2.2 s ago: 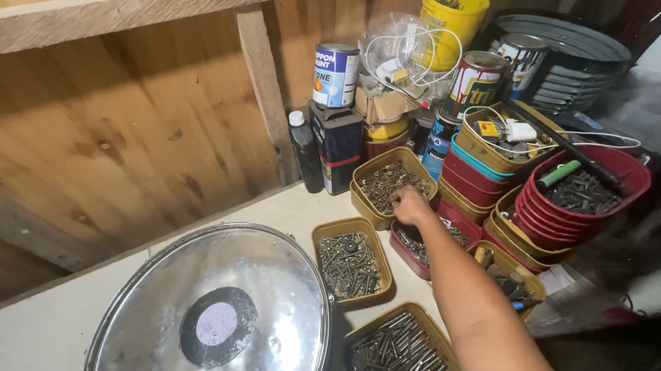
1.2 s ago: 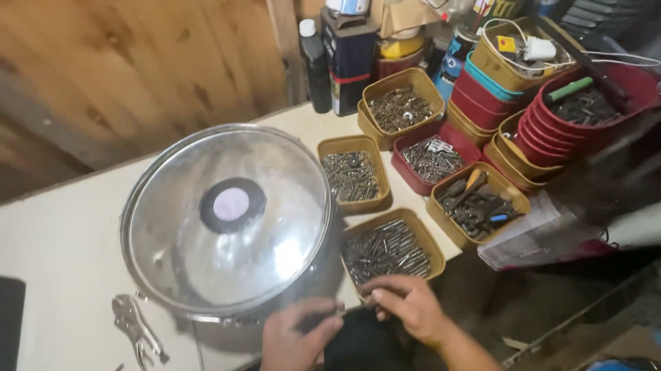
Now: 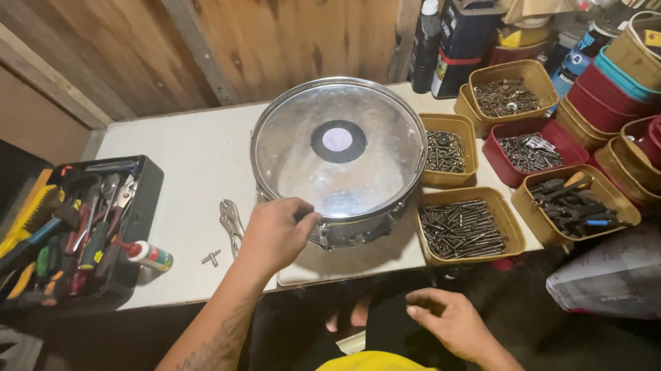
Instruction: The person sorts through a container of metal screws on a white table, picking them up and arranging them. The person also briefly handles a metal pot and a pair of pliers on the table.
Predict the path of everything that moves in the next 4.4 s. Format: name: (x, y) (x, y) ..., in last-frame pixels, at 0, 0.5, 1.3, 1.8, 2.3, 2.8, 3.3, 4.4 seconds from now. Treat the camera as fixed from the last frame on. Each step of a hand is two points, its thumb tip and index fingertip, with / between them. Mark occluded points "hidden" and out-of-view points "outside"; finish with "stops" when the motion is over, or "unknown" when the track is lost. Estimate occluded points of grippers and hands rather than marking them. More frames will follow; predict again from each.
small T-shaped metal drum key: (211, 258) (211, 258) (211, 258) (211, 258) (211, 258) (211, 258) (211, 258) (225, 244)
left hand: (318, 214)/(315, 217) (330, 221)/(307, 226) (330, 217)/(312, 227) (329, 219)/(315, 229) (329, 220)/(314, 227) (324, 237)/(317, 232) (307, 242)/(304, 230) (235, 248)/(231, 236)
right hand: (410, 309)/(406, 301) (417, 307)/(414, 300) (424, 304)/(419, 296) (425, 304)/(420, 296) (424, 304)/(420, 296) (420, 305)/(416, 297) (425, 307)/(422, 299) (330, 241)/(336, 240)

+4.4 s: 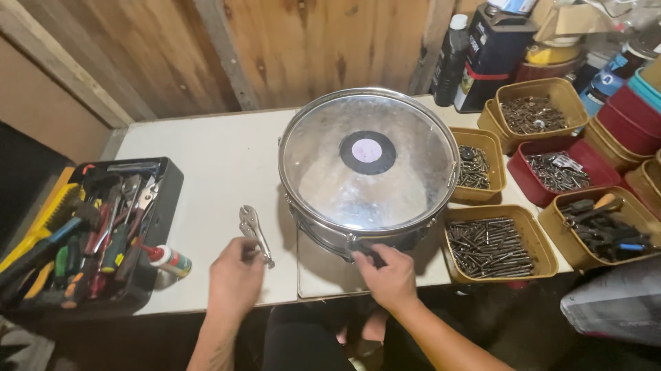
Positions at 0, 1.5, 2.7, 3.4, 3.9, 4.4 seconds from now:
small T-shaped metal drum key: (251, 254) (346, 220) (348, 232) (352, 241) (352, 229) (347, 237)
small black drum lug: (374, 258) (360, 257) (379, 280) stops
left hand: (261, 257)/(257, 245) (337, 225)/(340, 224) (354, 244)/(347, 232) (337, 243)/(352, 242) (355, 238)/(337, 234) (342, 242)/(334, 245)
right hand: (358, 255)/(363, 254) (344, 250)/(353, 260) (365, 279)/(368, 275) (366, 281)/(365, 274) (370, 278)/(366, 274) (370, 277)/(366, 274)

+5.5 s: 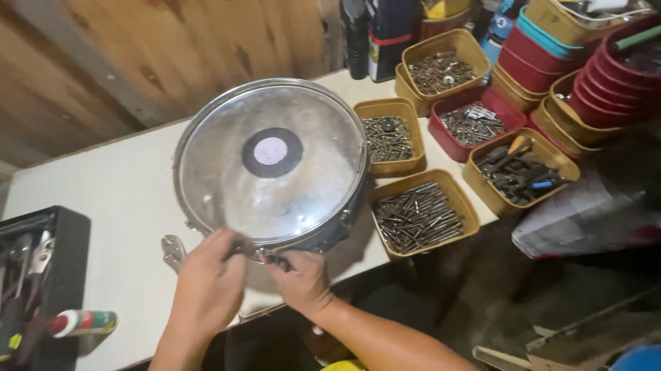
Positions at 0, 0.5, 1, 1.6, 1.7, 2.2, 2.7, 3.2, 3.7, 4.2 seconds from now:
metal tension screw with washer: hidden hidden hidden hidden hidden hidden hidden (353, 281) (328, 286) (323, 282)
small black drum lug: (278, 262) (281, 264) (256, 273) (249, 277) (247, 279) (238, 276) (289, 292) (330, 305) (308, 309) (303, 304)
left hand: (238, 259)/(253, 253) (258, 260)/(259, 259) (267, 265)/(267, 260) (257, 263)/(264, 278) (258, 265)/(261, 273) (254, 268)/(253, 257) (312, 301)/(316, 297) (352, 298)/(349, 298) (333, 299)/(328, 300) (326, 294)/(320, 294)
right hand: (267, 259)/(278, 270) (272, 258)/(272, 261) (272, 258)/(268, 246) (263, 265)/(258, 253) (261, 263)/(261, 259) (251, 254)/(252, 248) (309, 281)/(313, 273) (381, 248)/(380, 248) (419, 213)/(408, 203) (436, 219)/(430, 213)

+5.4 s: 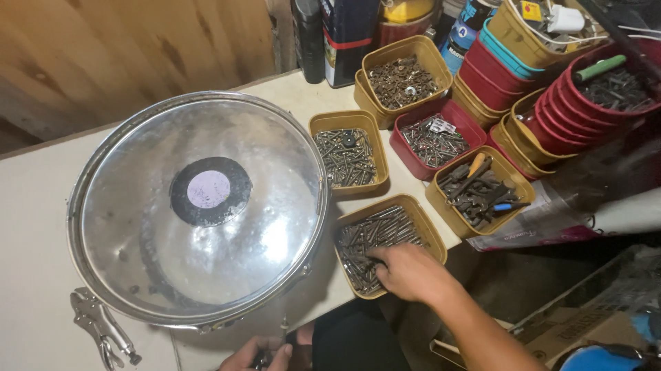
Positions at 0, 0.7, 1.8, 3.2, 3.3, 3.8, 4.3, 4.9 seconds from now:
yellow tub of long metal screws: (386, 245) (386, 245) (386, 245) (386, 245) (386, 245) (386, 245) (378, 231) (378, 229)
metal tension screw with washer: (284, 331) (284, 327) (301, 320) (302, 314) stops
small black drum lug: (261, 360) (262, 356) (281, 347) stops
left hand: (287, 344)/(282, 346) (288, 343)/(283, 346) (303, 336)/(300, 337) (303, 331)/(298, 331) (301, 335)/(296, 334) (301, 333)/(297, 332) stops
right hand: (381, 266)/(368, 253) (364, 279)/(359, 258) (380, 277)/(368, 256) (355, 259)/(357, 258) (352, 251)/(355, 251) (349, 261)/(343, 235) (363, 210)/(366, 203) (359, 236)/(355, 213)

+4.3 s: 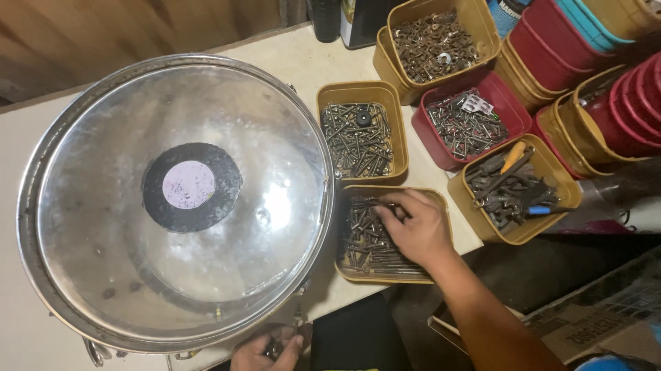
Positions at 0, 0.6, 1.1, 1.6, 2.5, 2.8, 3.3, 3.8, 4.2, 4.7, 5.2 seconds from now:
right hand: (376, 210)/(380, 202) (369, 239)/(367, 213) (355, 244)/(352, 227) (354, 252)/(348, 213) (354, 263)/(351, 220) (369, 255)/(361, 244) (368, 255)/(352, 230) (366, 257)/(348, 235) (368, 251)/(358, 230) (374, 248)/(366, 241) (369, 240)/(373, 233)

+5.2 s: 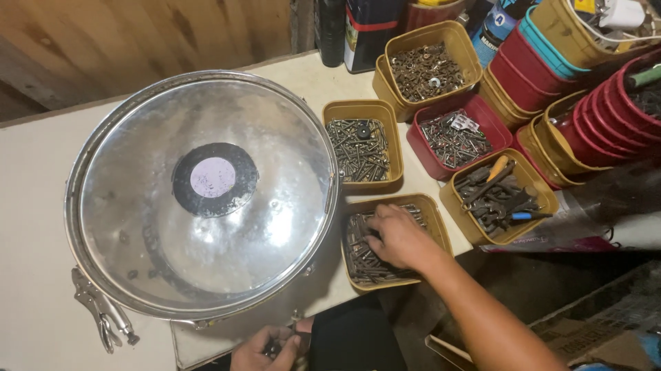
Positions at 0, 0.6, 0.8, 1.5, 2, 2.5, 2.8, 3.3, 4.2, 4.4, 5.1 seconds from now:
yellow tub of long metal screws: (395, 242) (395, 242) (395, 242) (396, 241) (396, 242) (396, 242) (394, 242) (376, 252) (381, 244) stops
small black drum lug: (272, 349) (278, 348) (273, 349) (274, 350) (274, 349) (270, 348) (270, 348) (278, 349) (254, 332) stops
left hand: (296, 340)/(293, 340) (302, 339)/(299, 340) (298, 339)/(295, 339) (299, 339)/(295, 341) (300, 339)/(293, 341) (295, 339)/(289, 339) (295, 338)/(289, 340) (301, 339)/(299, 343) (280, 319)/(250, 339) stops
right hand: (367, 241)/(371, 235) (354, 254)/(363, 223) (348, 274)/(352, 248) (338, 253)/(357, 226) (347, 252)/(372, 231) (335, 255)/(366, 218) (349, 292)/(345, 252) (419, 304)/(405, 280) (384, 235)/(385, 229) (404, 228)/(404, 224) (367, 304)/(377, 270)

